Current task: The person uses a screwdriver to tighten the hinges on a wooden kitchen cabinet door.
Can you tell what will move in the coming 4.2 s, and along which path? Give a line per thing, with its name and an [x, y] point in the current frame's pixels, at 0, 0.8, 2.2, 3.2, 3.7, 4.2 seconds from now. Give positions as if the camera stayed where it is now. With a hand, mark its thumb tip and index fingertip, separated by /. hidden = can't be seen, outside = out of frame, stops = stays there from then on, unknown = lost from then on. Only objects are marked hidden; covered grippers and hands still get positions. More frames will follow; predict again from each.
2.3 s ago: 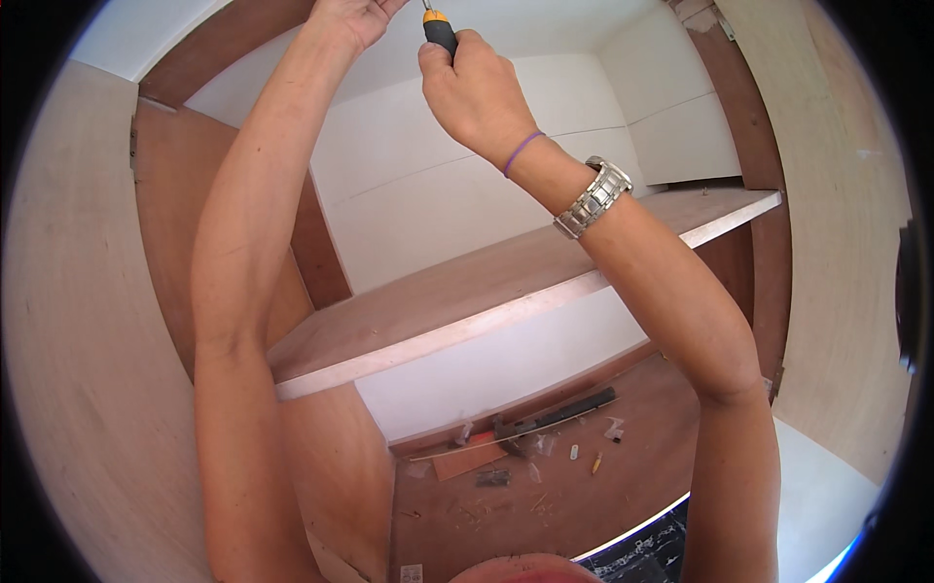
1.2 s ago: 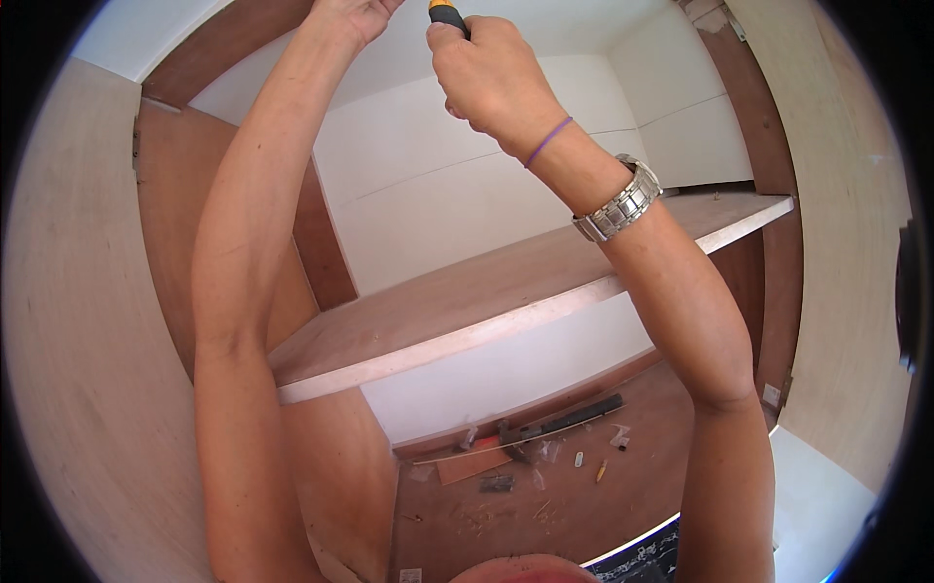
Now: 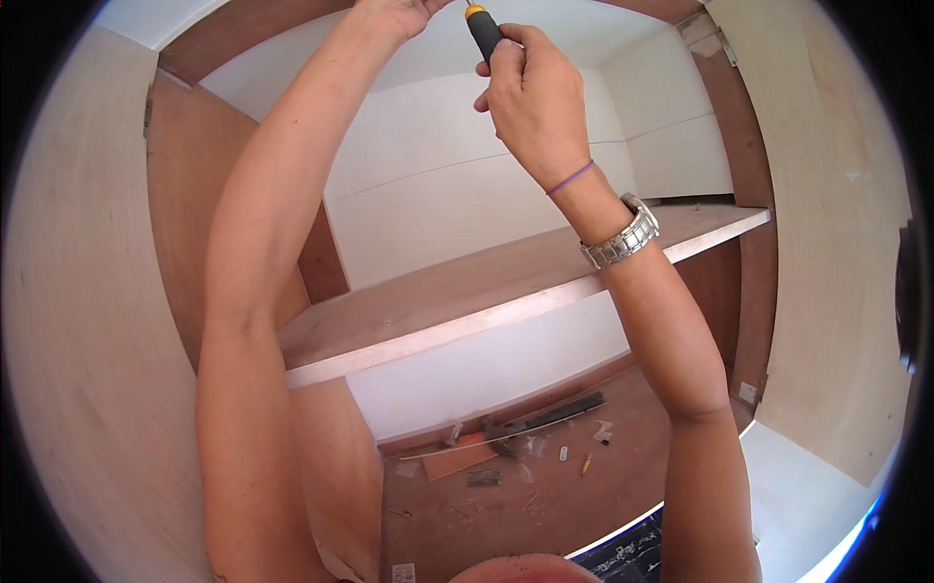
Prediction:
right hand: [487, 56]/[502, 46] [489, 54]/[513, 40] [490, 42]/[503, 41] [506, 57]/[504, 60] [482, 58]/[478, 63] [506, 64]/[502, 61]

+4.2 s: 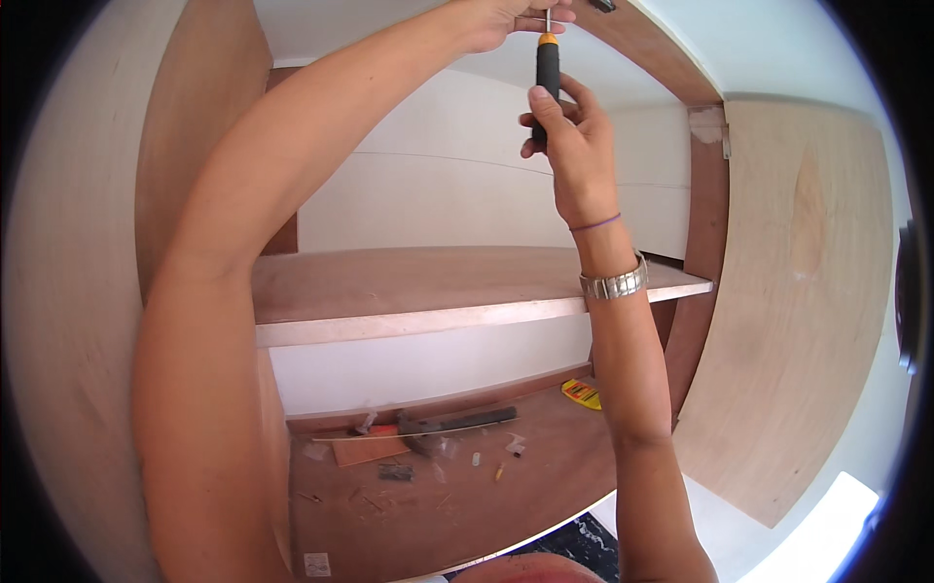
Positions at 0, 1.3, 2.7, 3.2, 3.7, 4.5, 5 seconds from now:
black and orange screwdriver: [547, 52] [567, 39] [564, 42] [566, 56] [596, 94] [564, 52] [559, 44]
right hand: [554, 91]/[545, 85] [572, 69]/[585, 61] [561, 81]/[608, 61] [582, 89]/[596, 76] [611, 132]/[619, 115] [556, 106]/[585, 80] [553, 104]/[586, 76]

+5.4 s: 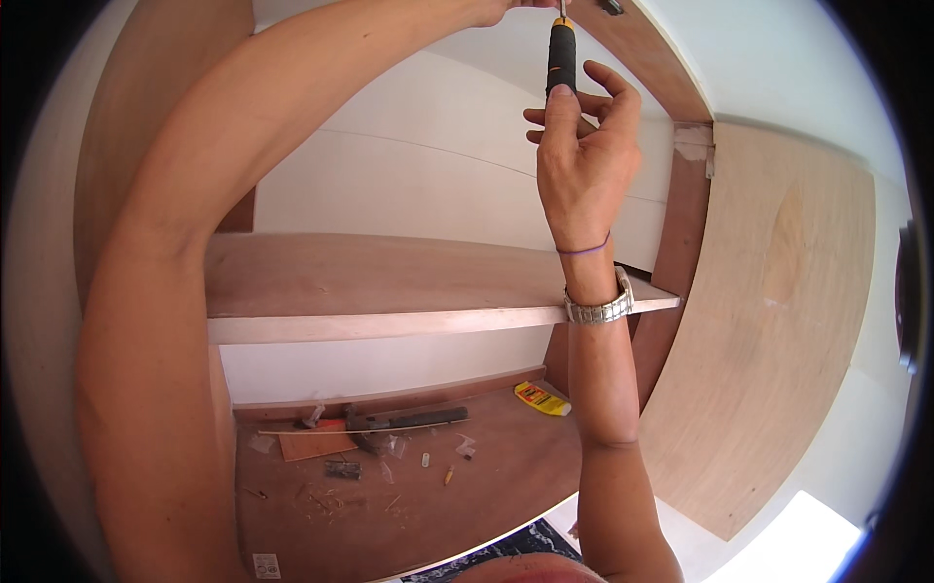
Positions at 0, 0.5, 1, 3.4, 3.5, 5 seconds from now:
black and orange screwdriver: [562, 35] [589, 64] [581, 59] [379, 505] [381, 501] hidden
wooden cabinet door with cream handle: [41, 248] [41, 248] [41, 248] hidden hidden [356, 467]
left hand: outside outside/[598, 5] outside/[588, 1] outside outside [439, 560]/[420, 547]
right hand: [553, 92]/[586, 75] [576, 117]/[607, 94] [583, 111]/[588, 95] [403, 509]/[381, 496] [402, 509]/[380, 495] [413, 495]/[388, 483]

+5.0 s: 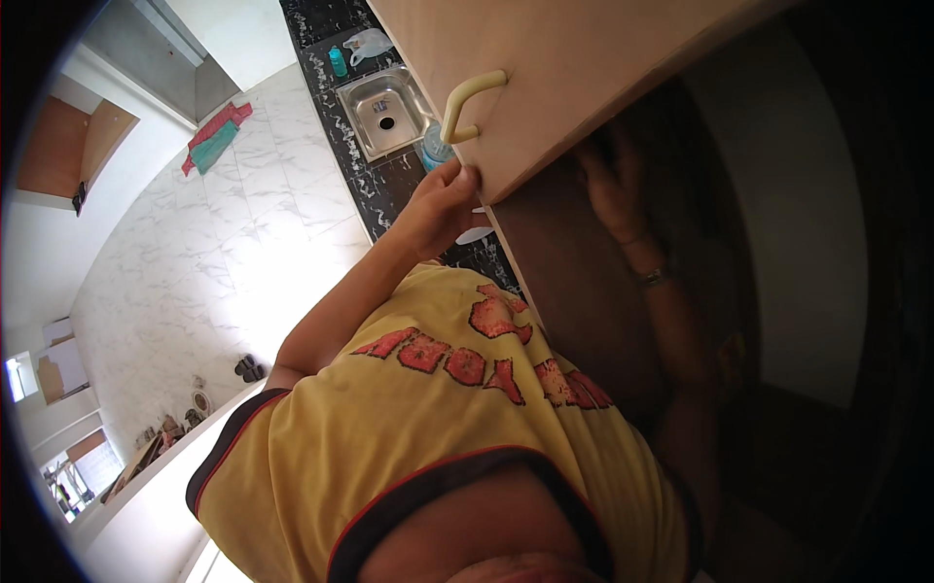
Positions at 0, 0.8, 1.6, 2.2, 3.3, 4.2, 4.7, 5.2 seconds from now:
wooden cabinet door with cream handle: [584, 36] outside outside outside [578, 36] outside hidden outside
left hand: [466, 166]/[495, 160] [489, 200]/[522, 183] [429, 119]/[431, 96] [455, 122]/[425, 75] [410, 80]/[467, 85] [484, 191]/[502, 173] [472, 163]/[478, 141] [468, 186]/[423, 118]
right hand: [576, 137]/[586, 110] [573, 152]/[584, 120] [583, 161]/[592, 138] [549, 191]/[547, 175] [535, 196]/[531, 163] [519, 204]/[525, 171] [504, 192]/[499, 170] [524, 198]/[521, 192]

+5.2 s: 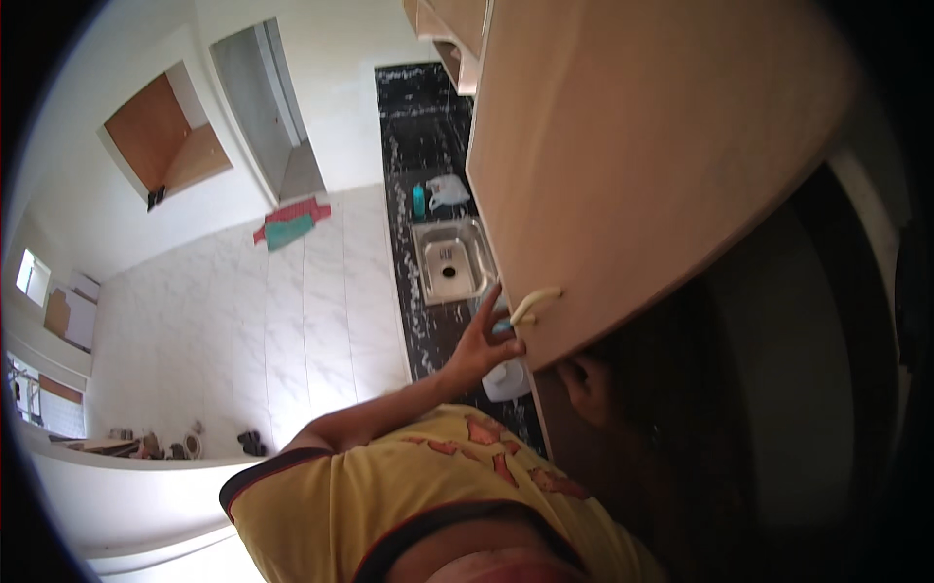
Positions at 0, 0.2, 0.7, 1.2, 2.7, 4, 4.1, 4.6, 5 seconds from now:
black and orange screwdriver: hidden hidden [536, 346] [553, 328] [555, 326] hidden hidden hidden hidden
wooden cabinet door with cream handle: [649, 138] [653, 161] [599, 134] [344, 99] [371, 71] [655, 161] [653, 168] [642, 175] [642, 175]
left hand: [521, 347]/[497, 287] [526, 346]/[498, 280] [443, 322]/[466, 284] [348, 247]/[347, 231] [409, 168]/[427, 159] [528, 315]/[540, 307] [528, 314]/[541, 307] [535, 351]/[570, 333] [483, 190]/[490, 187]
right hand: [559, 364]/[558, 360] [563, 362]/[558, 356] [545, 376]/[530, 347] [558, 365]/[547, 336] [560, 364]/[547, 338] [605, 343]/[603, 325] [602, 353]/[605, 333] [629, 393]/[637, 382] [620, 421]/[632, 413]

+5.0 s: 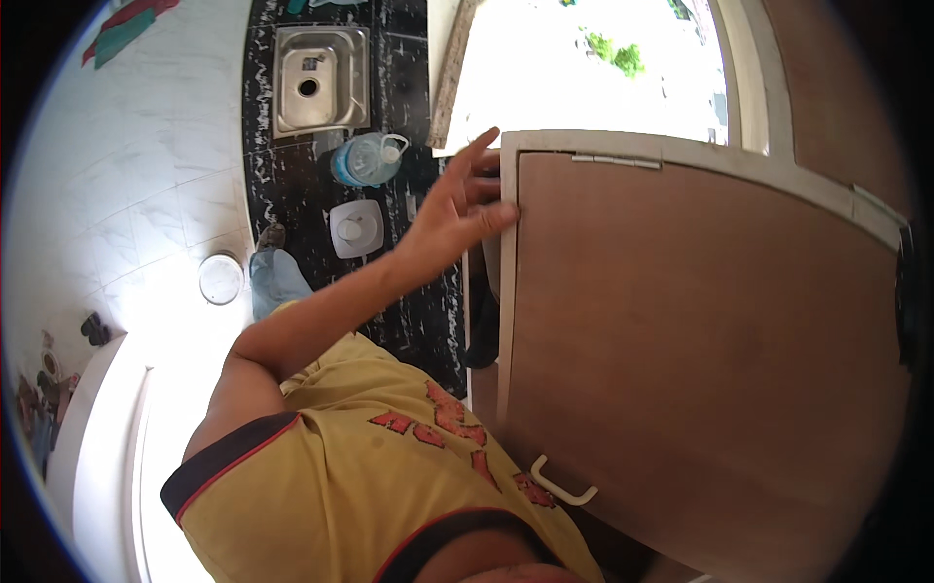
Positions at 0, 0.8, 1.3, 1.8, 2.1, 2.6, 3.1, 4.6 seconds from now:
black and orange screwdriver: hidden hidden hidden hidden hidden [579, 356] [551, 294] [550, 279]
wooden cabinet door with cream handle: [708, 364] [708, 364] [708, 364] [708, 364] [707, 369] hidden hidden outside
left hand: [520, 208]/[496, 134] [529, 152]/[553, 134] [518, 125]/[533, 113] [497, 434]/[517, 397] [472, 418]/[452, 381] [223, 267]/[247, 157] [441, 52]/[487, 15] [463, 54]/[510, 45]
right hand: [530, 414]/[539, 403] [524, 428]/[538, 418] [534, 402]/[550, 387] [527, 396]/[541, 383] [505, 429]/[518, 417] [567, 387]/[574, 349] [545, 339]/[541, 296] [538, 311]/[564, 280]

